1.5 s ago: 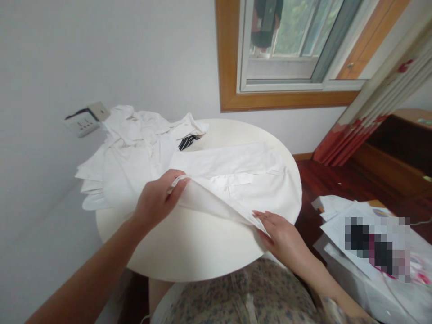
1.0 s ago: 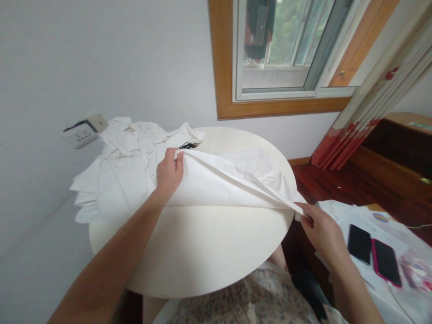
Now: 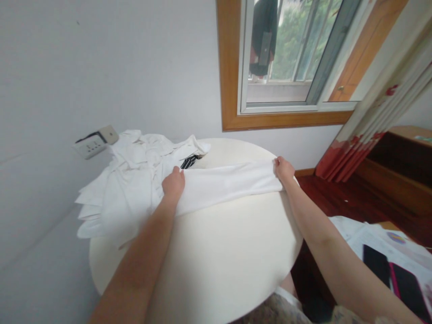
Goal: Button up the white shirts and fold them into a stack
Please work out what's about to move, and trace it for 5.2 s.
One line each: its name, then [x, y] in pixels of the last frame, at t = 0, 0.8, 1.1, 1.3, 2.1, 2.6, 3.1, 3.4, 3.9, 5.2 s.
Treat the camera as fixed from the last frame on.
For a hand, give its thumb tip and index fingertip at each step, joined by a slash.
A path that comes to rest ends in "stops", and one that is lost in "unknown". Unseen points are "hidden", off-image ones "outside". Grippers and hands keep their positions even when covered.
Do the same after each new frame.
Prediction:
left hand: [183, 173]/[179, 172] [182, 174]/[180, 173] [177, 177]/[178, 174] [177, 176]/[178, 168] [210, 175]/[213, 166] [213, 182]/[210, 175] [196, 186]/[192, 178] [194, 186]/[189, 178] unknown
right hand: [276, 161]/[277, 163] [281, 166]/[282, 168] [281, 171]/[283, 173] [277, 168]/[280, 166] [224, 179]/[226, 172] [238, 174]/[240, 167] [259, 168]/[260, 163] [263, 168]/[265, 162] [210, 197]/[209, 188] [264, 170]/[270, 162]

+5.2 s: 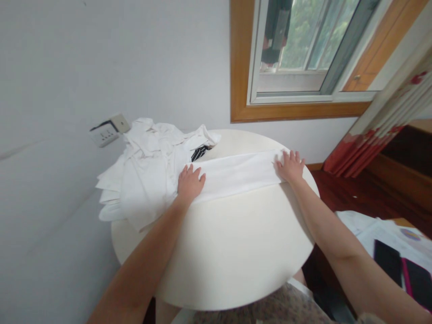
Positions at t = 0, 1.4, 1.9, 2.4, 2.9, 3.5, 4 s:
folded white shirt: [240, 173] [278, 180] [280, 159] [273, 149] stops
left hand: [204, 175]/[200, 168] [210, 180]/[211, 170] [208, 179]/[210, 171] [208, 180]/[211, 172] [208, 180]/[211, 172] [208, 180]/[211, 170] [161, 152]/[136, 140]
right hand: [276, 161]/[283, 153] [282, 190]/[281, 180] [266, 166]/[267, 158] [262, 152]/[262, 152] [261, 156]/[264, 151] [255, 164]/[254, 155] [250, 172]/[249, 166]

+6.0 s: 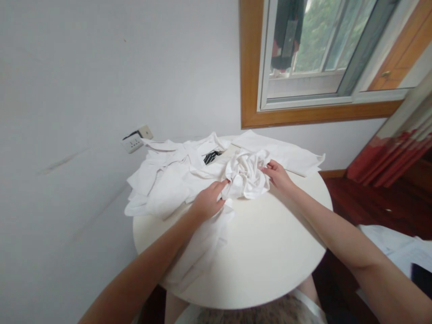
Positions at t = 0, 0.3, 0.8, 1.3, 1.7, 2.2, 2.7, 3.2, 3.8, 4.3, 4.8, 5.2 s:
crumpled white shirt: [223, 200] [232, 208] [232, 211] [231, 208] [233, 210] [238, 213] [239, 216] [237, 219] [237, 219] [241, 220] [246, 227] [241, 239]
left hand: [225, 198]/[228, 181] [231, 189]/[234, 181] [221, 182]/[218, 176] [211, 171]/[208, 170] [194, 167]/[193, 164] [213, 171]/[215, 163] [241, 194]/[238, 177] [235, 191]/[233, 176] unknown
right hand: [260, 170]/[258, 163] [274, 157]/[268, 155] unknown

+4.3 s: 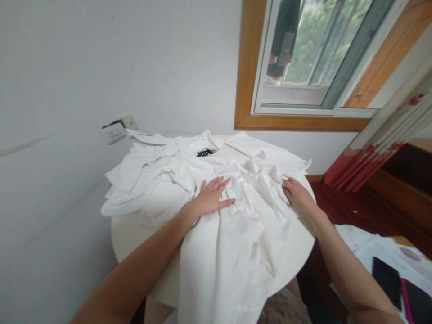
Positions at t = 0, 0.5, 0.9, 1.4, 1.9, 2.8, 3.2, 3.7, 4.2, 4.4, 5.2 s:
crumpled white shirt: [232, 221] [238, 228] [233, 240] [232, 252] [232, 249] [233, 233] [235, 234] [236, 233] [236, 233] [236, 233] [236, 221]
right hand: [283, 188]/[278, 187] [307, 166]/[305, 168] [272, 176]/[271, 178] [249, 207]/[249, 206] [251, 207]/[244, 198] [244, 175]/[246, 172] [259, 172]/[255, 173] [247, 175]/[247, 169] [249, 178]/[251, 176] [248, 171]/[253, 176] [252, 152]/[252, 150]

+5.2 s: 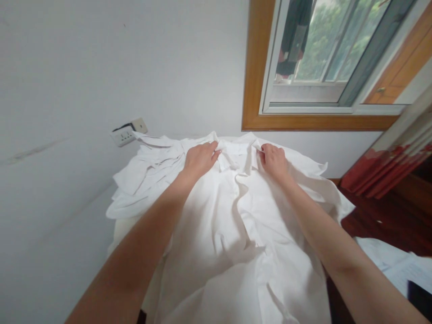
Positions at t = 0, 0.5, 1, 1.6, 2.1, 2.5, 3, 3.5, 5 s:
crumpled white shirt: [242, 229] [239, 240] [237, 242] [235, 245] [237, 241] stops
left hand: [219, 153]/[215, 149] [232, 181]/[232, 176] [234, 206]/[233, 191] [226, 201]/[228, 193] [243, 194]/[247, 184] [243, 194]/[244, 183] [242, 195]/[243, 184] [211, 172]/[208, 170] [200, 172]/[200, 169]
right hand: [261, 153]/[260, 151] [247, 183]/[250, 181] [244, 206]/[242, 189] [256, 202]/[251, 190] [258, 181]/[258, 183] [254, 178]/[255, 175] [252, 182]/[254, 172] [252, 182]/[253, 175] [245, 188]/[243, 179]

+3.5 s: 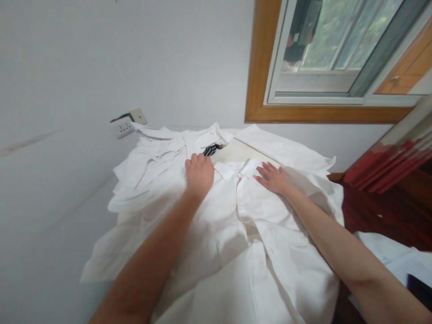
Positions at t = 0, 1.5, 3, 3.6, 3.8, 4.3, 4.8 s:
left hand: [214, 166]/[210, 164] [202, 166]/[203, 162] [217, 165]/[217, 161] [219, 164]/[222, 156] [230, 167]/[234, 166] [231, 174]/[236, 171] [231, 174]/[233, 168]
right hand: [256, 177]/[257, 169] [249, 183]/[247, 174] [257, 164]/[257, 161] [256, 165]/[256, 158] [251, 164]/[248, 160] [245, 175]/[239, 172] [241, 170]/[238, 168]

